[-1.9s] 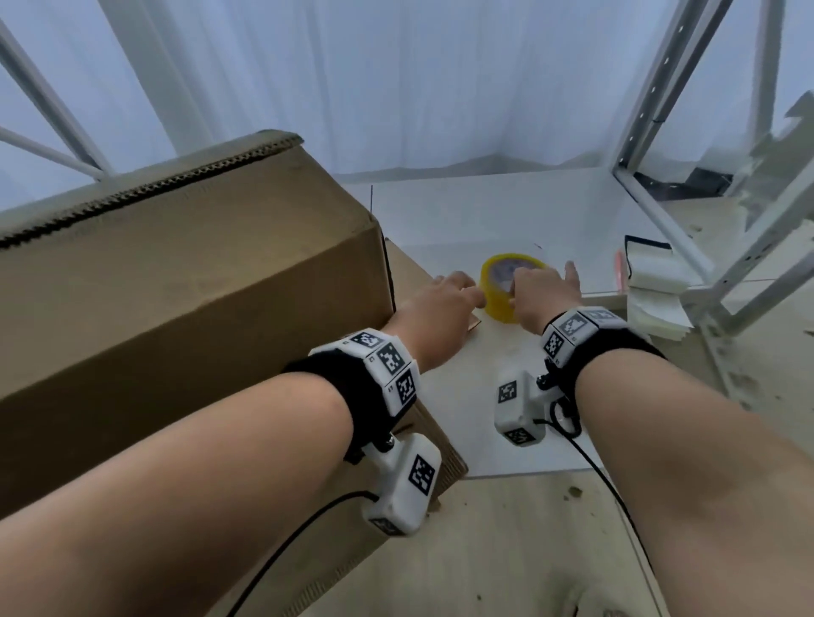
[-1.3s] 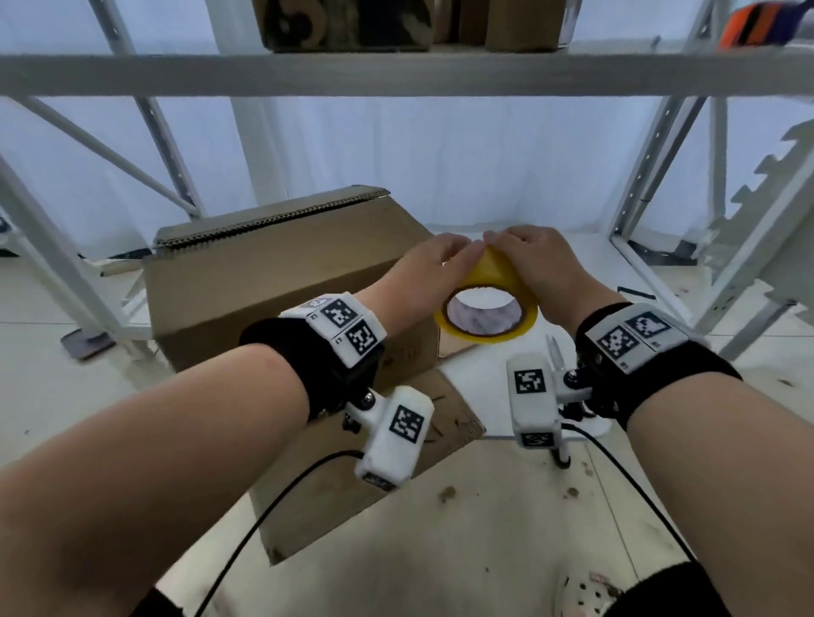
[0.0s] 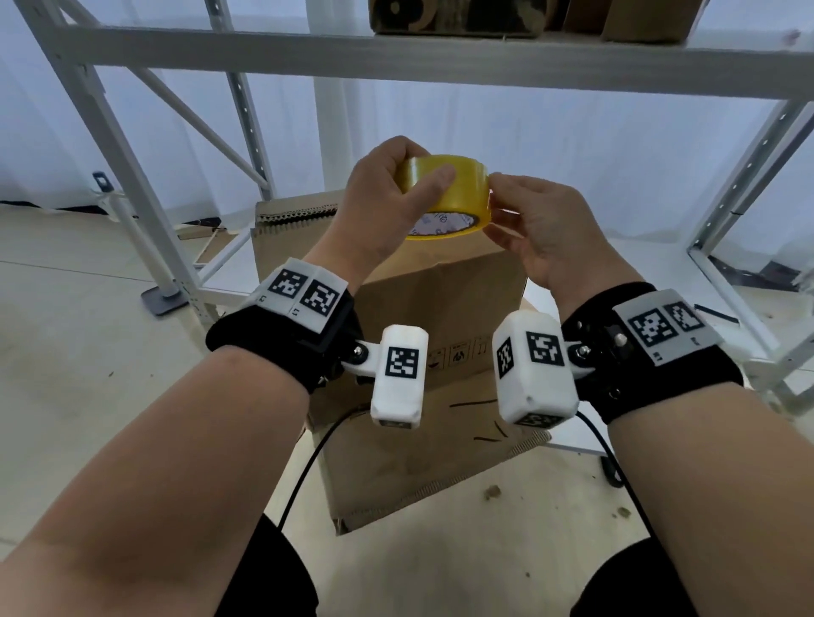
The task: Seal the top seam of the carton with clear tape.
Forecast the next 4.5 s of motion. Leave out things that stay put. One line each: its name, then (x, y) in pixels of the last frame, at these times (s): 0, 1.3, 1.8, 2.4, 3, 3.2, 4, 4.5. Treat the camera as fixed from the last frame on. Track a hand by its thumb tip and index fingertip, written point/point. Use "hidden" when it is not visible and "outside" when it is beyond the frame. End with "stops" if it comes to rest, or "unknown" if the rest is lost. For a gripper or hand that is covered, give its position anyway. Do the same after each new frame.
yellowish clear tape roll: (445, 198) (442, 227) (443, 196) (455, 168) (440, 192) (429, 196) (412, 201) (345, 204)
left hand: (450, 164)/(434, 170) (466, 211)/(469, 146) (464, 115)/(463, 120) (440, 90)/(444, 95) (401, 121)/(378, 135) (375, 130)/(357, 142) (314, 132)/(307, 155) (247, 157)/(241, 176)
right hand: (484, 179)/(481, 184) (488, 160)/(482, 166) (498, 92)/(523, 45) (429, 135)/(446, 81) (388, 171)/(392, 105) (382, 163)/(386, 114) (362, 141)/(376, 149) (287, 151)/(312, 159)

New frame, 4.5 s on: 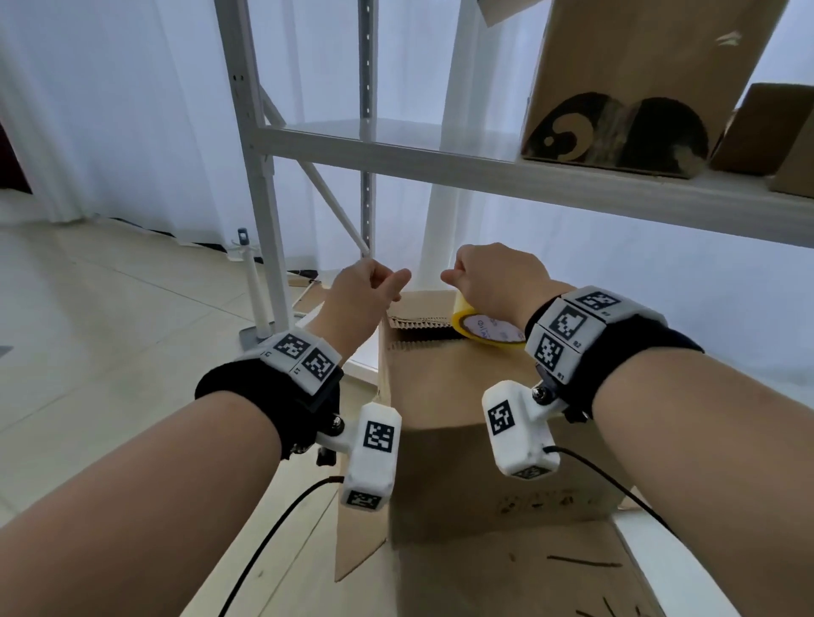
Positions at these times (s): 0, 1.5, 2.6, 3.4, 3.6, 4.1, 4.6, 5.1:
yellowish clear tape roll: (488, 323) (516, 347) (508, 357) (519, 353) (508, 339) (522, 341) (500, 347) (494, 326)
left hand: (408, 269)/(396, 282) (476, 372)/(454, 343) (430, 340)/(451, 342) (437, 336)/(437, 345) (410, 328)/(412, 337) (417, 340)/(427, 348) (396, 348)/(414, 360) (394, 345)/(406, 348)
right hand: (445, 268)/(461, 273) (448, 293)/(472, 299) (445, 310)/(460, 315) (453, 303)/(469, 289) (479, 290)/(494, 301) (470, 287)/(509, 310) (461, 300)/(484, 301) (476, 294)/(522, 271)

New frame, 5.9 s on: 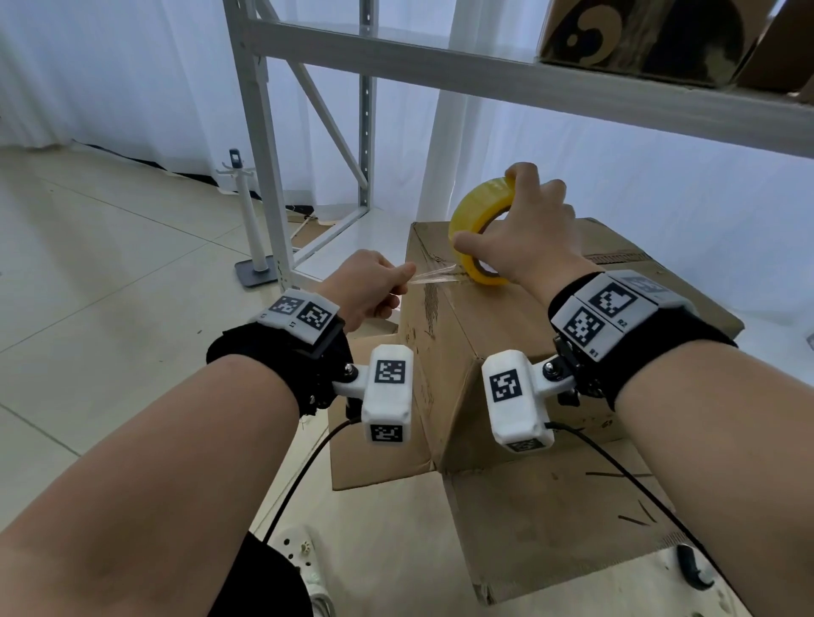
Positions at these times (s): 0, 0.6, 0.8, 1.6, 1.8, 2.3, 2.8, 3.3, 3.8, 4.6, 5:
yellowish clear tape roll: (486, 229) (503, 225) (503, 228) (504, 232) (505, 232) (504, 232) (506, 233) (512, 233) (522, 233) (510, 226) (552, 232)
large brown cardboard carton: (521, 356) (521, 356) (521, 356) (521, 356) (521, 356) (521, 356) (521, 356) (521, 356) (540, 355) (537, 337) (554, 339)
left hand: (412, 262)/(401, 277) (416, 267)/(403, 283) (416, 273)/(405, 288) (426, 246)/(419, 263) (437, 250)/(438, 277) (428, 294)/(438, 310) (417, 300)/(425, 310) (418, 275)/(438, 287) (484, 298)/(448, 247) (473, 273)/(441, 237) (473, 273)/(437, 237)
right hand: (456, 242)/(507, 178) (475, 246)/(521, 180) (473, 247)/(518, 182) (475, 246)/(523, 185) (476, 249)/(524, 187) (478, 249)/(522, 184) (480, 251)/(524, 185) (483, 248)/(531, 184) (494, 206)/(540, 178) (480, 187)/(514, 189) (515, 199)/(547, 185)

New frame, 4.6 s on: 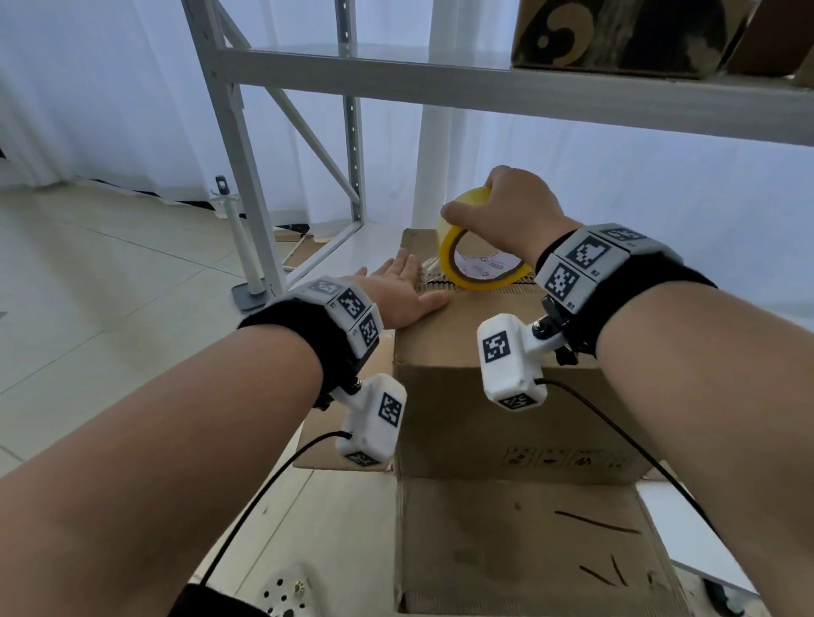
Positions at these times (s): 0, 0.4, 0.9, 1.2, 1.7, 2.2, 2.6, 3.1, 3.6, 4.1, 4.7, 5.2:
yellowish clear tape roll: (483, 243) (529, 247) (525, 251) (518, 250) (529, 242) (535, 243) (528, 255) (524, 259) (517, 266) (527, 260) (536, 251) (561, 269)
large brown cardboard carton: (502, 375) (515, 375) (513, 371) (503, 372) (511, 368) (518, 371) (500, 391) (491, 389) (493, 390) (496, 387) (499, 387) (504, 388)
left hand: (449, 295)/(416, 257) (449, 295)/(413, 257) (477, 312)/(434, 271) (454, 305)/(431, 271) (482, 310)/(432, 267) (479, 311)/(433, 268) (458, 316)/(429, 271) (457, 311)/(445, 278) (485, 315)/(459, 281) (451, 305)/(428, 275) (465, 306)/(445, 267) (501, 318)/(461, 274)
right hand: (447, 205)/(485, 204) (485, 215)/(520, 197) (493, 218)/(516, 186) (501, 217)/(516, 187) (509, 217)/(551, 179) (550, 258)/(620, 264) (543, 275)/(613, 241) (500, 214)/(516, 202) (512, 200)/(514, 190) (521, 209)/(541, 194) (516, 200)/(548, 205) (536, 209)/(563, 212)

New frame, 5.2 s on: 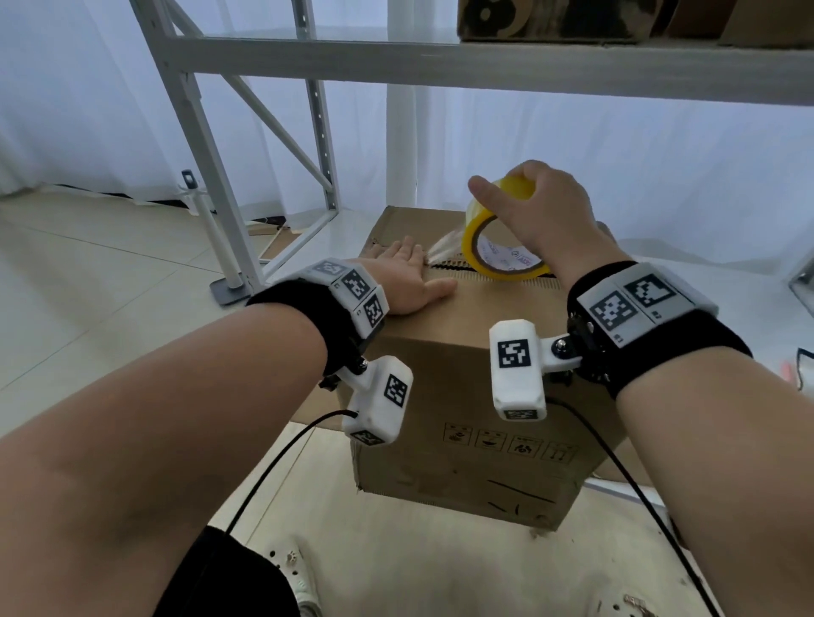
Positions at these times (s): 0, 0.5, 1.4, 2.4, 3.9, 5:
yellowish clear tape roll: (505, 232) (506, 231) (504, 229) (506, 228) (557, 228) (542, 235)
left hand: (454, 283)/(418, 246) (408, 271)/(400, 248) (385, 258)/(380, 258) (426, 266)/(406, 288) (440, 275)/(421, 242) (437, 280)/(434, 254)
right hand: (474, 174)/(506, 178) (485, 180)/(508, 164) (482, 182)/(504, 159) (499, 168)/(525, 173) (528, 186)/(570, 171) (529, 181)/(566, 176)

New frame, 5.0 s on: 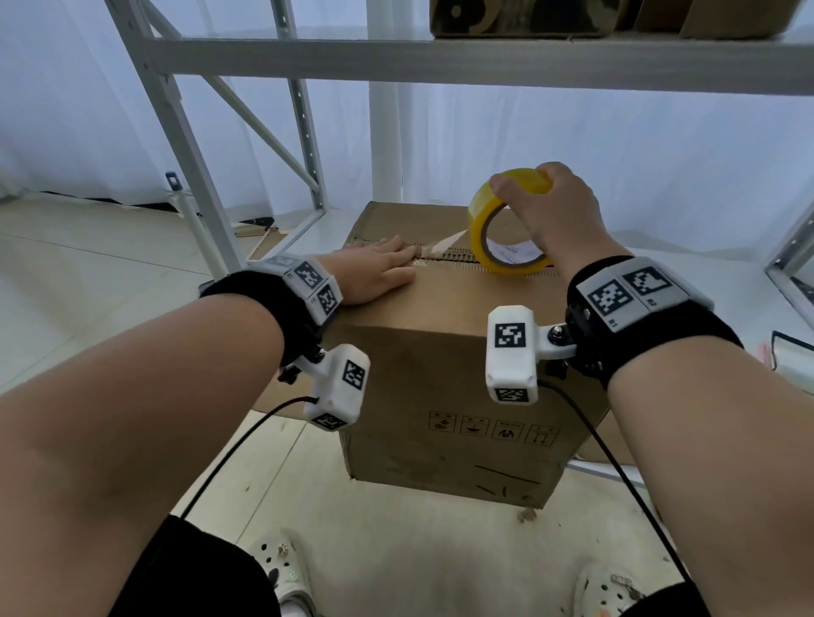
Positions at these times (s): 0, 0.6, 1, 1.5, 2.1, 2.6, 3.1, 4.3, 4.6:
yellowish clear tape roll: (513, 223) (505, 222) (511, 219) (510, 219) (533, 220) (521, 220) (524, 221) (527, 219) (481, 221)
left hand: (414, 269)/(412, 245) (446, 268)/(436, 252) (401, 257)/(405, 246) (446, 265)/(425, 242) (452, 270)/(428, 239) (491, 285)/(461, 249) (428, 273)/(409, 247) (463, 277)/(439, 241) (432, 275)/(409, 243)
right hand: (496, 170)/(535, 166) (481, 175)/(519, 170) (496, 168)/(533, 167) (499, 163)/(530, 171) (508, 175)/(545, 167) (519, 165)/(546, 175) (531, 175)/(554, 173) (532, 241)/(551, 237) (498, 240)/(527, 194)

